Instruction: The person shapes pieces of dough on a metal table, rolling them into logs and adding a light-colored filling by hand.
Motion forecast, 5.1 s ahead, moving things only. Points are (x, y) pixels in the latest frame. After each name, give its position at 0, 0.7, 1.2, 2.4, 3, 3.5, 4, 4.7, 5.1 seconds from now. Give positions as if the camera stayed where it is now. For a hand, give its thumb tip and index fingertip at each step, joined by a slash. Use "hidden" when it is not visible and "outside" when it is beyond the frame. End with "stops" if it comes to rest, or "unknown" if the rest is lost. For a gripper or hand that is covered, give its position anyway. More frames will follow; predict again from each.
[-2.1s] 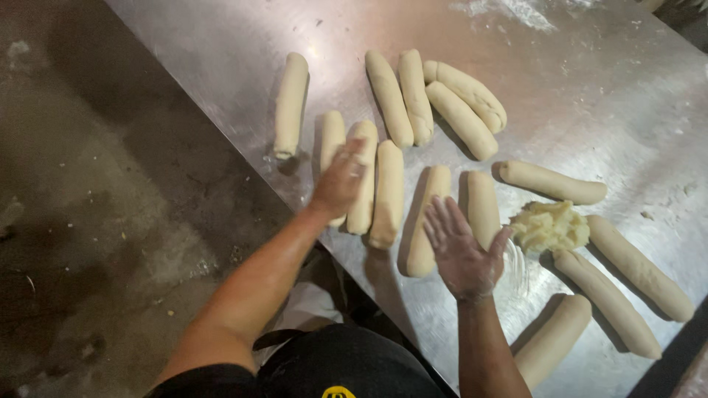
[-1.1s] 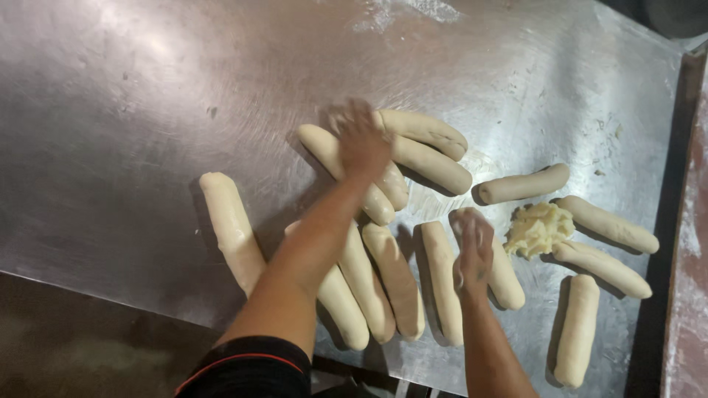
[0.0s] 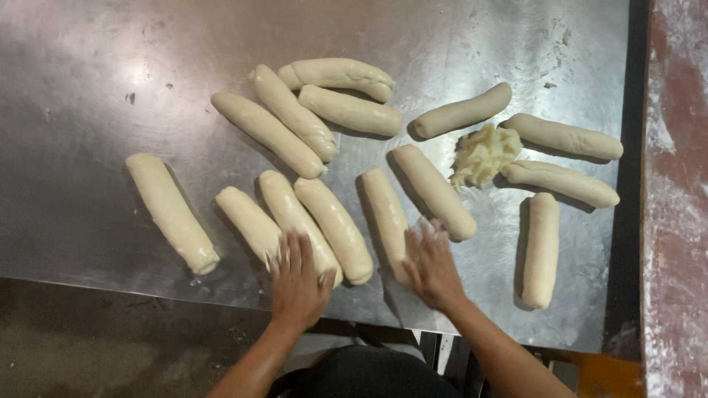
left hand: (328, 268)/(296, 233) (406, 198)/(387, 165) (410, 248)/(399, 218) (448, 118)/(425, 128) (496, 98)/(495, 82) (464, 230)/(459, 196) (446, 272)/(444, 241) (442, 278)/(443, 246) (442, 280)/(441, 248)
right hand: (409, 261)/(419, 228) (473, 236)/(475, 215) (470, 225)/(468, 217) (557, 193)/(540, 216) (592, 215)/(585, 205) (534, 208)/(537, 192) (477, 200)/(487, 183) (468, 194)/(477, 176) (468, 191)/(474, 176)

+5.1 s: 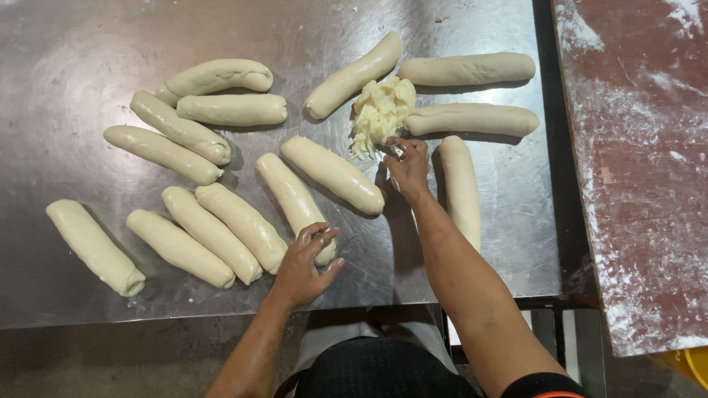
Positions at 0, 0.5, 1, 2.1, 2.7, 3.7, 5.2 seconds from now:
left hand: (341, 262)/(337, 231) (340, 265)/(336, 233) (333, 263)/(331, 232) (338, 259)/(336, 229) (339, 258)/(337, 231) (339, 258)/(337, 232) (198, 378)/(194, 345)
right hand: (386, 160)/(389, 142) (391, 160)/(388, 150) (513, 164)/(570, 150) (525, 197)/(517, 201) (511, 199)/(524, 191) (521, 181)/(525, 182) (399, 272)/(401, 266)

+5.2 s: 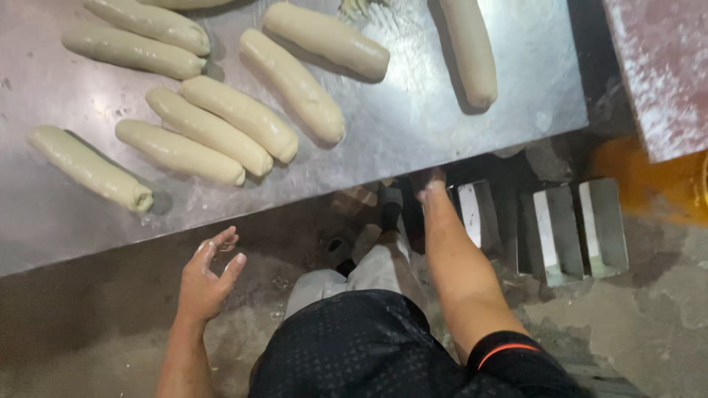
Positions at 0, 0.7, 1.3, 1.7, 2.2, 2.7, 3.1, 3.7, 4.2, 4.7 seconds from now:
pale dough log: (326, 41) (326, 41) (326, 41) (326, 41) (326, 41) (320, 58) (317, 85) (357, 89) (389, 52) (380, 99)
pale dough log: (293, 86) (293, 86) (293, 86) (293, 86) (293, 86) (293, 86) (269, 90) (285, 49) stops
left hand: (240, 257)/(230, 230) (381, 77)/(367, 77) (412, 62)/(387, 33) (399, 52)/(371, 25) (396, 68)/(358, 40) (326, 131)/(325, 101) (281, 85)/(299, 91) (337, 64)/(310, 24) (383, 63)/(378, 23) (355, 113)/(371, 92)
right hand: (415, 168)/(417, 164) (463, 57)/(478, 20) (461, 58)/(488, 2) outside outside (349, 106)/(358, 52) (325, 102)/(333, 95) (411, 142)/(412, 107) (409, 61)/(418, 20) (421, 144)/(407, 125)

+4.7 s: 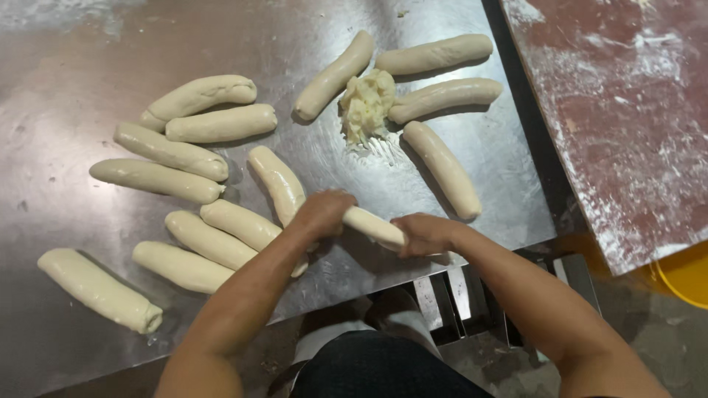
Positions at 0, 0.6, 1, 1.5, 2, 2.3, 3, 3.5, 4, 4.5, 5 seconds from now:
pale dough log: (370, 226) (469, 235) (500, 221) stops
pale dough log: (442, 169) (442, 169) (409, 202) (374, 171) (385, 207) (388, 190) (488, 197) stops
pale dough log: (445, 96) (445, 96) (445, 96) (445, 96) (445, 96) (445, 96) (431, 101) (375, 195) (372, 199) (438, 190) (474, 166)
left hand: (344, 226)/(357, 208) (418, 269)/(429, 229) (404, 221)/(404, 179) (372, 168)/(343, 136) (357, 215)/(371, 187) (377, 206)/(364, 188) (416, 210)/(401, 166) (378, 209)/(365, 174) (362, 214)/(359, 186) (403, 233)/(400, 199) (388, 248)/(381, 220)
right hand: (405, 256)/(391, 236) (484, 238)/(489, 198) (405, 213)/(401, 201) (389, 157)/(406, 126) (421, 227)/(410, 212) (403, 207)/(403, 184) (434, 127)/(438, 116) (386, 193)/(387, 153) (399, 217)/(385, 191) (470, 199)/(461, 173) (440, 65)/(451, 65)

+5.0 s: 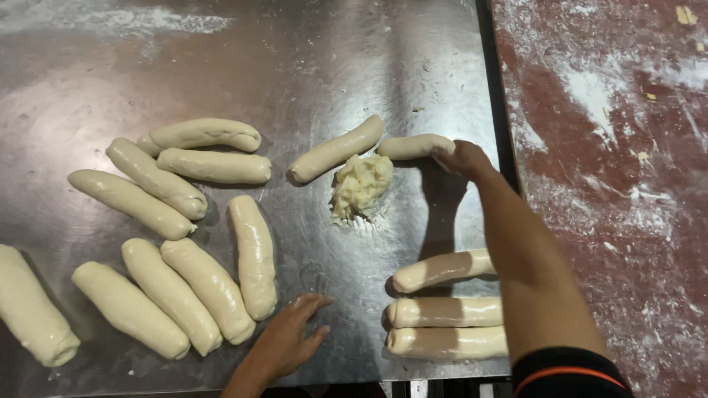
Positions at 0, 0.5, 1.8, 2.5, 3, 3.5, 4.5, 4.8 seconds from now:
pale dough log: (426, 147) (325, 288) (306, 324) (311, 334) (434, 237) (415, 267) stops
pale dough log: (337, 150) (337, 150) (337, 150) (337, 150) (337, 150) (337, 150) (277, 286) (290, 228)
left hand: (330, 333)/(333, 299) (325, 303)/(338, 265) (304, 347)/(297, 300) (308, 358)/(306, 315) (424, 245)/(418, 211) (321, 314)/(310, 272) (276, 311)/(277, 271) (301, 206)/(285, 176)
right hand: (435, 158)/(446, 160) (353, 321)/(349, 283) (338, 330)/(343, 293) (339, 332)/(331, 291) (454, 229)/(457, 205) (400, 160)/(411, 132) (339, 306)/(356, 288) (326, 204)/(350, 179)

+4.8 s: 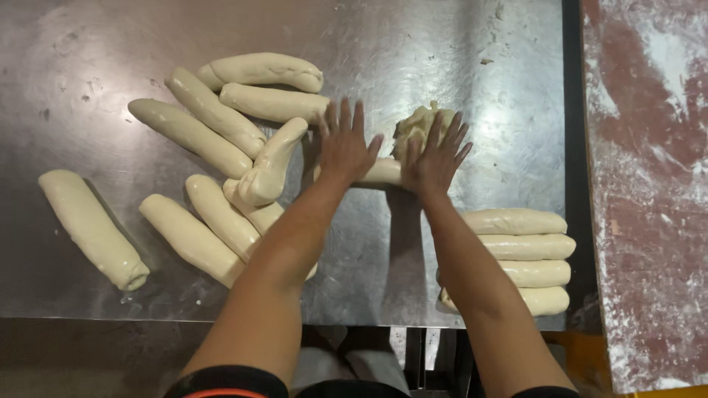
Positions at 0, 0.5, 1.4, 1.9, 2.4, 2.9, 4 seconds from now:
pale dough log: (379, 172) (349, 222) (521, 192) (556, 194) stops
pale dough log: (272, 164) (272, 164) (272, 164) (277, 161) (360, 199) (378, 198) (457, 203)
left hand: (383, 152)/(366, 119) (370, 239)/(399, 205) (440, 222)/(454, 185) (304, 184)/(292, 137) (386, 206)/(354, 152) (384, 174)/(369, 138) (413, 235)/(415, 192)
right hand: (404, 153)/(432, 127) (386, 247)/(386, 227) (562, 195)/(569, 174) (410, 222)/(420, 179) (366, 254)/(369, 225) (403, 178)/(433, 150) (490, 220)/(501, 185)

